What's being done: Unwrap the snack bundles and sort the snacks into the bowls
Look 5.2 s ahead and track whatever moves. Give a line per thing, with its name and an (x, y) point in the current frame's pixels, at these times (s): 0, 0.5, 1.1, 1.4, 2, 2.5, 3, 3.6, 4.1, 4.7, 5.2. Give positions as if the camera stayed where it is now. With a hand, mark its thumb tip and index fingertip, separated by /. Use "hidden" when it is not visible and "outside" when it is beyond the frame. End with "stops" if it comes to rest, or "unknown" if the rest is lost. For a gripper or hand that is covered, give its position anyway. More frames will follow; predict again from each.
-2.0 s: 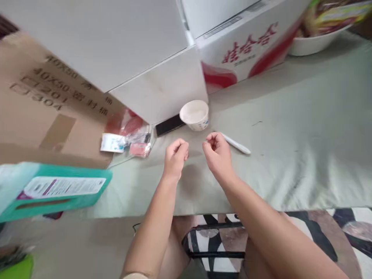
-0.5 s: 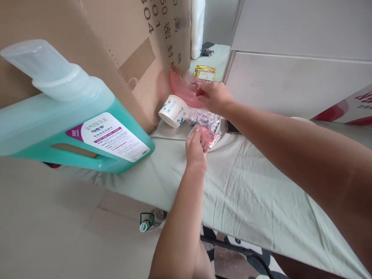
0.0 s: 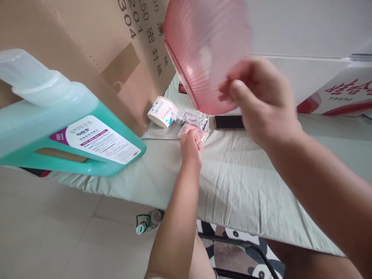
pink translucent scalloped bowl: (208, 53) (286, 103) (355, 148) stops
bundle of pink snack packets: (195, 133) (195, 133) (201, 134) (218, 139) (262, 152) (271, 159) (265, 154) (272, 155) (270, 150) (236, 140) (251, 150)
white utility knife: (305, 165) (305, 165) (305, 165) (305, 165) (305, 165) (293, 165) (305, 166) (290, 175) (280, 165) (278, 169) (294, 161)
left hand: (199, 130)/(191, 141) (199, 130)/(199, 133) (207, 139)/(201, 128) (229, 142)/(219, 132) (257, 141)/(259, 144) (279, 157)/(259, 149) (280, 162)/(255, 142) (280, 162)/(265, 147) (281, 153)/(260, 139) (243, 137)/(224, 134) (254, 157)/(247, 142)

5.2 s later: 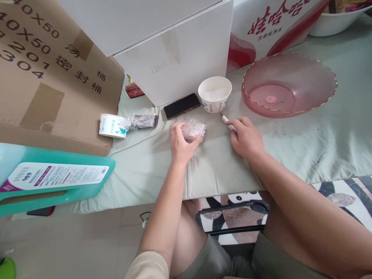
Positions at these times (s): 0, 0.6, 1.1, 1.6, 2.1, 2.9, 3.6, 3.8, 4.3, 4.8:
bundle of pink snack packets: (194, 130) (207, 138) (206, 137) (202, 138) (202, 140) (204, 139) (201, 143) (206, 139) (221, 131) (261, 121)
clear plastic wrap sheet: hidden hidden (187, 131) (187, 137) (212, 143) (197, 152) (197, 161) (194, 157) (200, 147) (206, 152)
white utility knife: (230, 125) (237, 116) stops
left hand: (197, 136)/(185, 126) (208, 140)/(203, 140) (174, 133)/(170, 136) (167, 136)/(161, 132) (182, 149)/(180, 137) (180, 134)/(181, 136) (190, 142)/(189, 141) (185, 136)/(186, 138) (185, 139)/(182, 145) (179, 136)/(177, 139)
right hand: (234, 131)/(225, 125) (210, 142)/(207, 131) (226, 133)/(220, 131) (244, 126)/(239, 126) (237, 138)/(234, 140) (210, 156)/(205, 156) (206, 152)/(196, 137) (203, 151)/(199, 131) (218, 129)/(208, 129) (275, 111)/(263, 110)

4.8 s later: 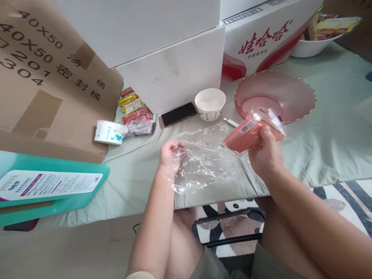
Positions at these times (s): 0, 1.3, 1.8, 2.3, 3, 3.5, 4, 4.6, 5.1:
bundle of pink snack packets: (253, 130) (266, 104) stops
clear plastic wrap sheet: (203, 159) (201, 156) (202, 145) (207, 149) (206, 149) (209, 151) (206, 156) (206, 150) (197, 145)
left hand: (177, 144)/(175, 146) (179, 146)/(175, 143) (174, 142)/(169, 140) (177, 145)/(174, 145) (174, 142)/(168, 142) (167, 143)/(163, 143) (150, 135)/(149, 141) (163, 140)/(160, 140) (161, 140)/(156, 139)
right hand: (265, 121)/(254, 120) (232, 128)/(239, 128) (229, 135)/(230, 135) (236, 132)/(235, 135) (236, 141)/(234, 151) (237, 140)/(238, 138) (235, 141)/(240, 138) (247, 132)/(250, 128) (227, 143)/(232, 143)

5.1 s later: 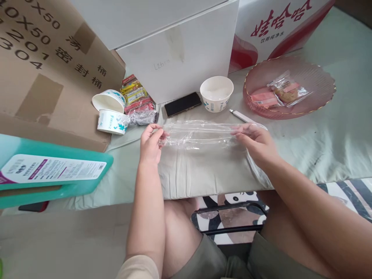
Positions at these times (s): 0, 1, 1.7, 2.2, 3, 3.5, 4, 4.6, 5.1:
clear plastic wrap sheet: (201, 136) (204, 132) (196, 131) (205, 140) (207, 149) (213, 150) (207, 162) (214, 153) (213, 148)
left hand: (163, 130)/(158, 129) (175, 130)/(169, 127) (170, 133)/(164, 130) (171, 135)/(160, 125) (176, 137)/(169, 128) (175, 133)/(179, 130) (194, 144)/(196, 137) (207, 143)/(199, 126) (212, 140)/(207, 141)
right hand: (232, 135)/(237, 135) (242, 132)/(245, 120) (217, 152)/(215, 125) (237, 137)/(236, 119) (238, 137)/(232, 137) (249, 137)/(238, 130) (222, 157)/(219, 158) (221, 142)/(223, 144) (218, 143)/(220, 126)

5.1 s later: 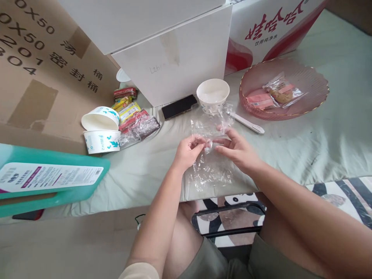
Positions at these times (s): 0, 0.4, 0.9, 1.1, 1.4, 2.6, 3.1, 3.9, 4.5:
clear plastic wrap sheet: (210, 150) (218, 160) (213, 151) (209, 154) (210, 144) (216, 138) (195, 128) hidden hidden
left hand: (209, 143)/(205, 143) (207, 146)/(206, 147) (203, 145)/(201, 141) (199, 143)/(195, 128) (208, 147)/(206, 144) (209, 142)/(205, 134) (189, 128)/(185, 126) (225, 107)/(230, 99) (204, 143)/(200, 151)
right hand: (216, 145)/(217, 129) (224, 146)/(222, 151) (220, 142)/(223, 125) (213, 151)/(215, 150) (215, 147)/(218, 145) (218, 143)/(221, 140) (217, 140)/(216, 132) (218, 145)/(209, 138) (213, 156)/(206, 156)

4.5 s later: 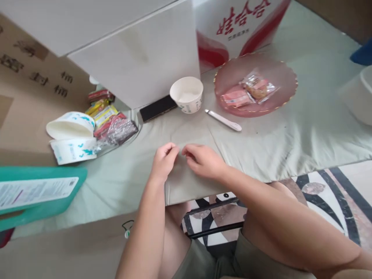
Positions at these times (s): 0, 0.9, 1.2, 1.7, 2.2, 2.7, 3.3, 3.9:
white utility knife: (224, 120) (224, 120) (224, 120) (224, 120) (224, 120) (224, 120) (224, 120) (204, 133)
plastic-wrapped dark snack bundle: (119, 133) (119, 140) (158, 154) (178, 148) (182, 152) (179, 148) (171, 146) (171, 141)
left hand: (180, 146)/(176, 156) (111, 146)/(110, 160) (112, 144)/(109, 162) (178, 143)/(173, 133) (182, 148)/(185, 150) (178, 143)/(171, 131) (173, 145)/(166, 128) (173, 142)/(171, 136)
right hand: (190, 159)/(183, 159) (133, 145)/(120, 135) (167, 162)/(162, 149) (186, 156)/(187, 132) (189, 152)/(180, 144) (187, 148)/(182, 147) (185, 150)/(175, 144) (204, 137)/(200, 127)

